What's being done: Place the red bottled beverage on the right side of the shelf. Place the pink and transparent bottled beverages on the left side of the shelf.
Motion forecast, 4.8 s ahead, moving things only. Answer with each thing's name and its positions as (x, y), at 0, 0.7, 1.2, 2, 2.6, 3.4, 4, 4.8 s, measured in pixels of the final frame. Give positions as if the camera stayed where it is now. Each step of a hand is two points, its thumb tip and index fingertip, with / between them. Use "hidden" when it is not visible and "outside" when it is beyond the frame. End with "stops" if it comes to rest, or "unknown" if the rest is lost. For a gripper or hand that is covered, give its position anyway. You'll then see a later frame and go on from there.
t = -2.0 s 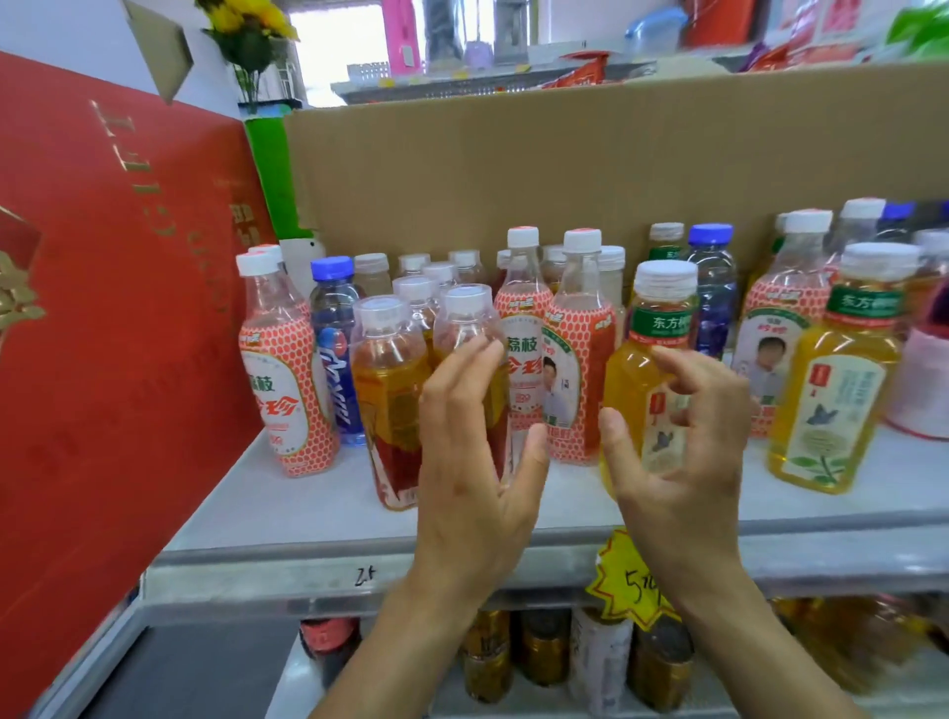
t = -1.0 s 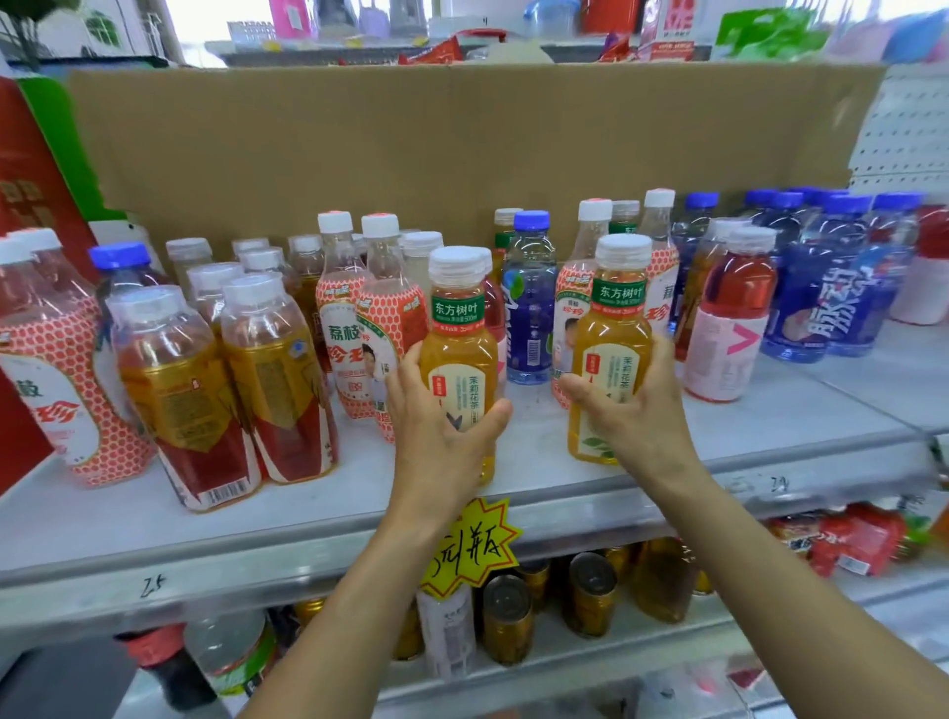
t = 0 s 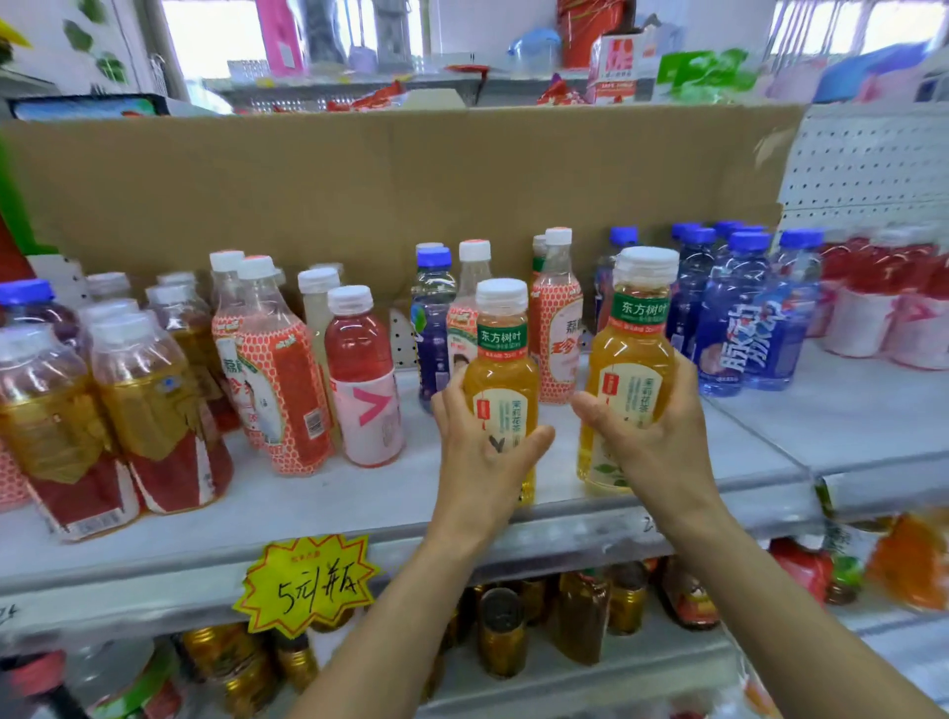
yellow tea bottle with green neck label: (501, 393) (563, 371) (559, 370) (614, 346) (612, 325) stops
yellow tea bottle with green neck label: (629, 374) (705, 353) (687, 304) stops
red drink bottle with pink label: (623, 355) (623, 355) (623, 355) (702, 378) (638, 390) (554, 390) (597, 383) outside
red drink bottle with pink label: (362, 378) (362, 378) (362, 378) (362, 378) (362, 378) (392, 368) (442, 398) outside
left hand: (551, 425)/(480, 362) (607, 397)/(534, 346) (598, 393)/(523, 344) (636, 388)/(577, 321) (522, 416)/(474, 363) (435, 382)/(378, 350) (493, 413)/(445, 366) outside
right hand: (578, 397)/(635, 342) (682, 370)/(718, 335) (647, 298)/(679, 243) (702, 308)/(707, 265) (610, 359)/(639, 274) (505, 406)/(560, 346) (536, 395)/(600, 338) outside

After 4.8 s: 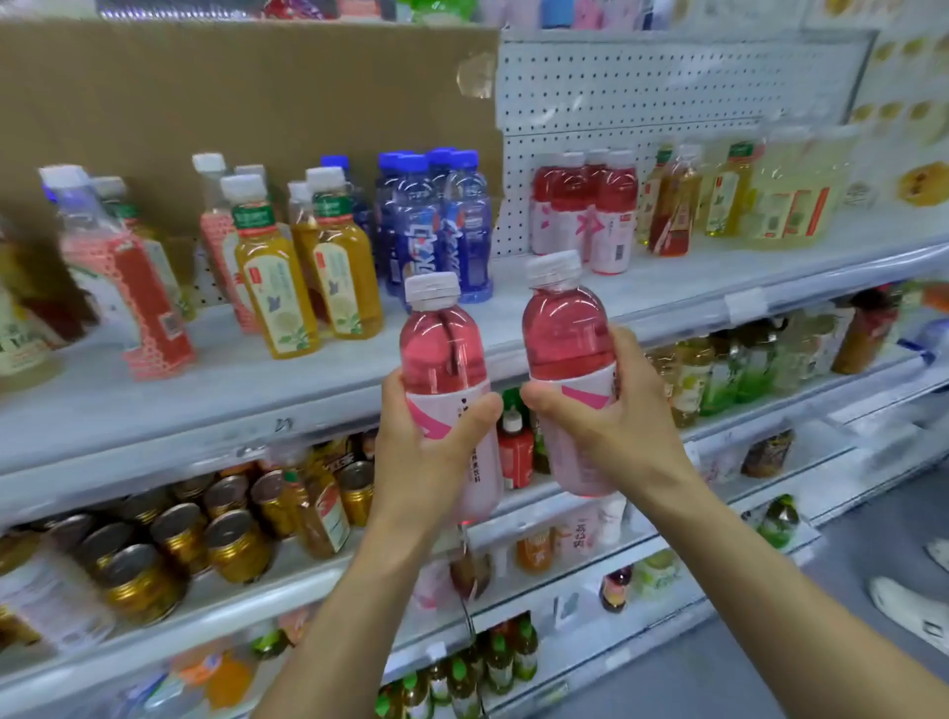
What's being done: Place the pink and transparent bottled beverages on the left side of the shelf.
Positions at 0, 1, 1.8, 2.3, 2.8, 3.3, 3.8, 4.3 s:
red drink bottle with pink label: (572, 374) (692, 206) (656, 202) stops
red drink bottle with pink label: (448, 394) (594, 212) stops
amber drink bottle with gold and red label: (676, 203) (676, 203) (676, 203) (743, 207) (756, 207) (794, 202) (792, 204) (753, 204)
yellow tea bottle with green neck label: (652, 196) (652, 196) (652, 196) (652, 196) (661, 198) (705, 208) (738, 204) (716, 209)
left hand: (498, 399)/(450, 365) (628, 218)/(589, 194) (629, 220)/(585, 172) (716, 177)/(683, 150) (695, 196)/(661, 188) (740, 237)/(706, 209) (778, 197)/(714, 191) (734, 202)/(694, 196)
right hand: (523, 390)/(563, 336) (664, 215)/(688, 184) (686, 180)/(715, 144) (734, 202)/(754, 170) (755, 203)/(764, 170) (802, 196)/(797, 168) (799, 196)/(795, 177) (769, 191)/(748, 181)

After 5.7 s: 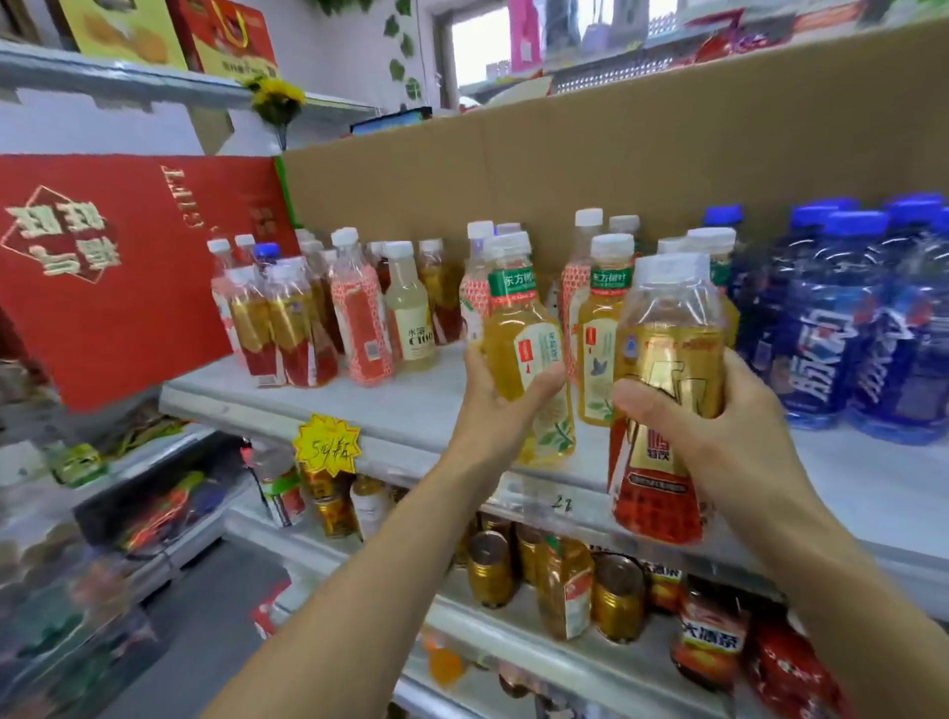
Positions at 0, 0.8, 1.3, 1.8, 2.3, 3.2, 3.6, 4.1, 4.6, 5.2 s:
amber drink bottle with gold and red label: (666, 400) (496, 362) (287, 323) (291, 336) (298, 337) (298, 337) (298, 337) (298, 337) hidden hidden
yellow tea bottle with green neck label: (526, 353) (552, 348) (552, 348) (552, 348) (552, 348) (552, 348) (552, 348) (552, 348) (552, 348) hidden
pink patterned lychee soda bottle: (230, 304) (230, 304) (230, 304) (230, 304) (245, 306) (192, 307) (205, 373) (311, 526) (699, 713) outside
pink patterned lychee soda bottle: (359, 308) (359, 308) (359, 308) (359, 308) (359, 308) (351, 315) (296, 362) (402, 546) outside hidden
left hand: (564, 364)/(514, 334) (467, 382)/(467, 356) (265, 371)/(260, 335) (250, 344)/(239, 315) (257, 311)/(238, 299) (208, 314)/(192, 296) (216, 377)/(203, 326) (328, 540)/(317, 444) outside/(689, 571) unknown
right hand: (632, 394)/(653, 348) (452, 357)/(494, 329) (242, 328)/(288, 292) (263, 341)/(288, 296) (336, 310)/(353, 298) (327, 325)/(364, 298) (275, 362)/(314, 333) (358, 539)/(444, 481) outside unknown

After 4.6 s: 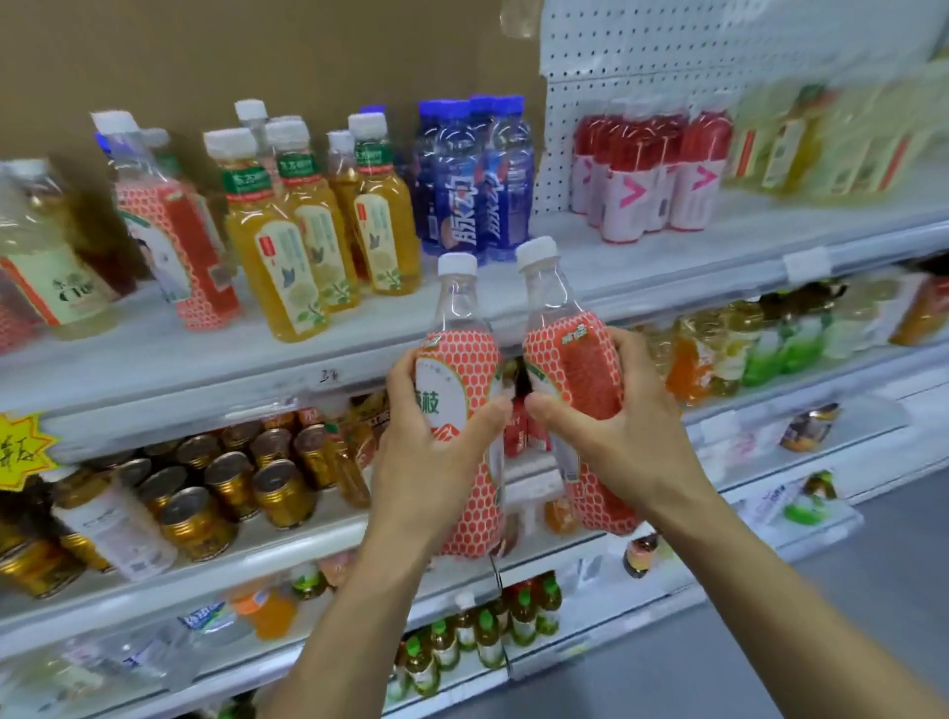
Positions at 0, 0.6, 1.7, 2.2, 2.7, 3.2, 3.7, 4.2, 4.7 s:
pink patterned lychee soda bottle: (460, 408) (735, 262) outside outside (917, 112) stops
pink patterned lychee soda bottle: (575, 388) (840, 245) outside outside outside stops
pale yellow lemon drink bottle: hidden hidden hidden (888, 140) (888, 140) (888, 140) (878, 142) (808, 149) (785, 139)
pale yellow lemon drink bottle: hidden hidden hidden (907, 131) (907, 131) (907, 131) (894, 137) (875, 134) (868, 138)
pale yellow lemon drink bottle: hidden hidden (852, 141) (852, 141) (852, 141) (852, 141) (866, 121) (808, 105) (792, 96)
left hand: (508, 396)/(430, 341) (784, 243)/(704, 214) outside outside (944, 119)/(894, 98) outside (900, 164)/(844, 114) (831, 173)/(778, 119) (798, 156)/(754, 115)
right hand: (531, 399)/(577, 332) (799, 250)/(830, 215) outside outside (932, 119)/outside outside/(944, 127) (910, 167)/(858, 135) (888, 155)/(842, 125) (869, 99)/(859, 62)

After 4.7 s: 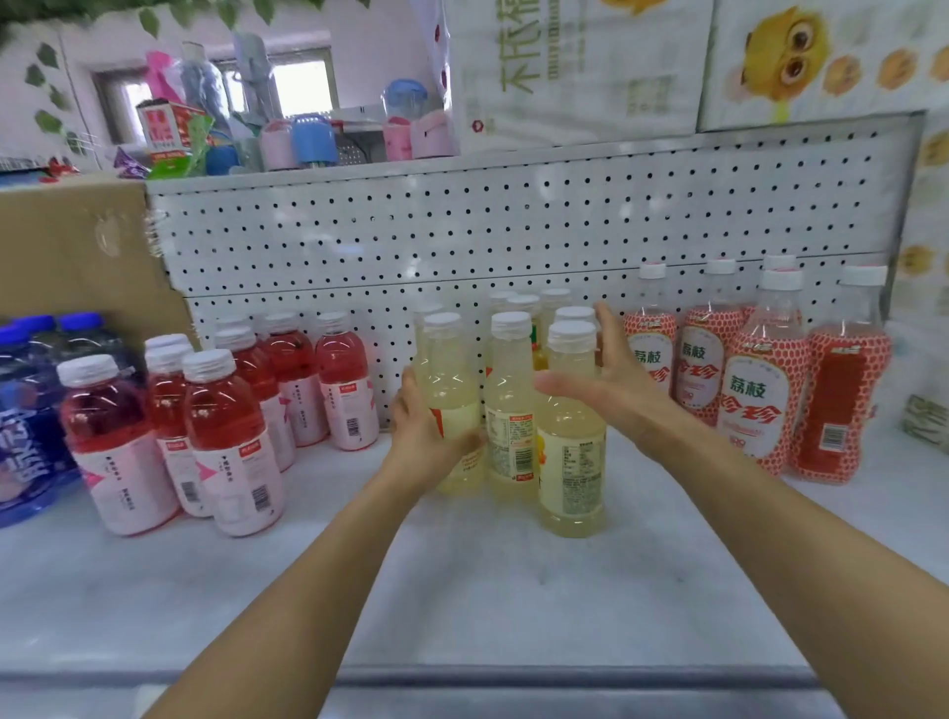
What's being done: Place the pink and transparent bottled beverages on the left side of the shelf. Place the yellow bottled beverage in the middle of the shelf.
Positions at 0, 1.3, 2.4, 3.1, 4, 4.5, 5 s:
yellow tea bottle with green neck label: (531, 326) (528, 387) (328, 455) (341, 439) (341, 439) (341, 439) (331, 441)
pale yellow lemon drink bottle: (449, 403) (478, 444) (478, 444) (475, 421) (493, 402) stops
pale yellow lemon drink bottle: (571, 430) (656, 438) (618, 431) (602, 422) (556, 400) (556, 386) (556, 386)
pale yellow lemon drink bottle: (424, 348) (462, 339) (462, 339) (443, 357) (460, 344) (462, 382) (462, 382)
left hand: (487, 429)/(419, 359) (543, 320)/(532, 292) (310, 363)/(299, 333) (538, 445)/(439, 377) (454, 349)/(471, 369) (397, 500)/(398, 478) (215, 515)/(219, 500)
right hand: (528, 373)/(593, 297) (619, 354)/(624, 309) (560, 345)/(589, 286) (567, 416)/(601, 338) (533, 460)/(556, 391) (479, 446)/(482, 374) (294, 500)/(353, 410)

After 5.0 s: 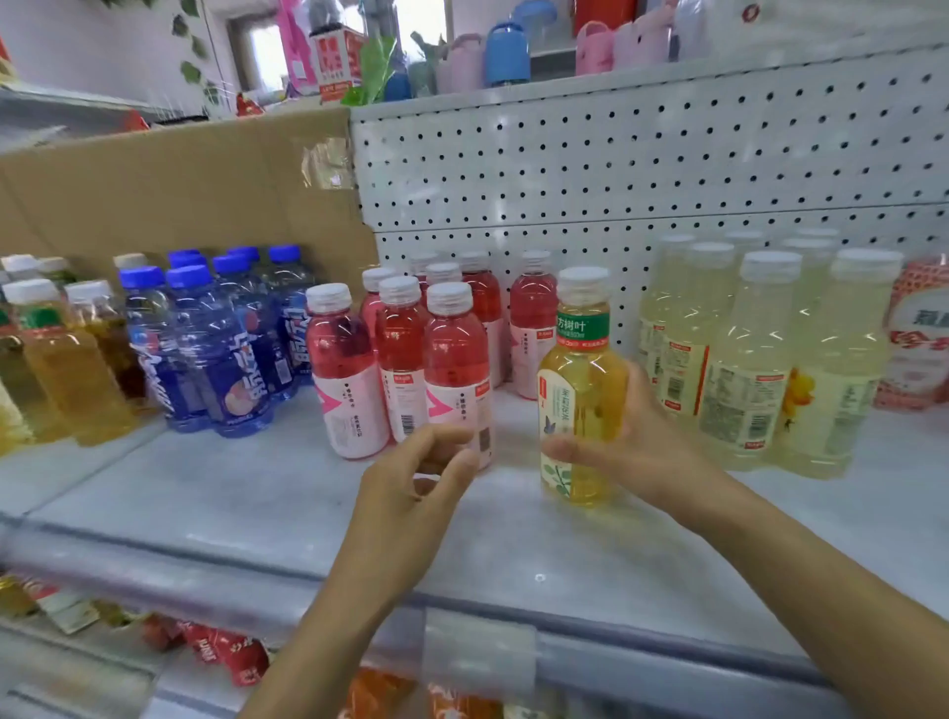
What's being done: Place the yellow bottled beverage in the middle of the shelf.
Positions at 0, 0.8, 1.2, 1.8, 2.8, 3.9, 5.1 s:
yellow tea bottle with green neck label: (580, 388) (276, 448) outside (9, 396) (20, 381) (20, 381) (2, 352)
left hand: (477, 453)/(482, 438) (229, 467)/(254, 443) outside outside outside outside (11, 355)/outside
right hand: (540, 446)/(589, 356) (239, 491)/(310, 403) outside/(37, 414) outside/(40, 378) outside outside outside/(48, 297)

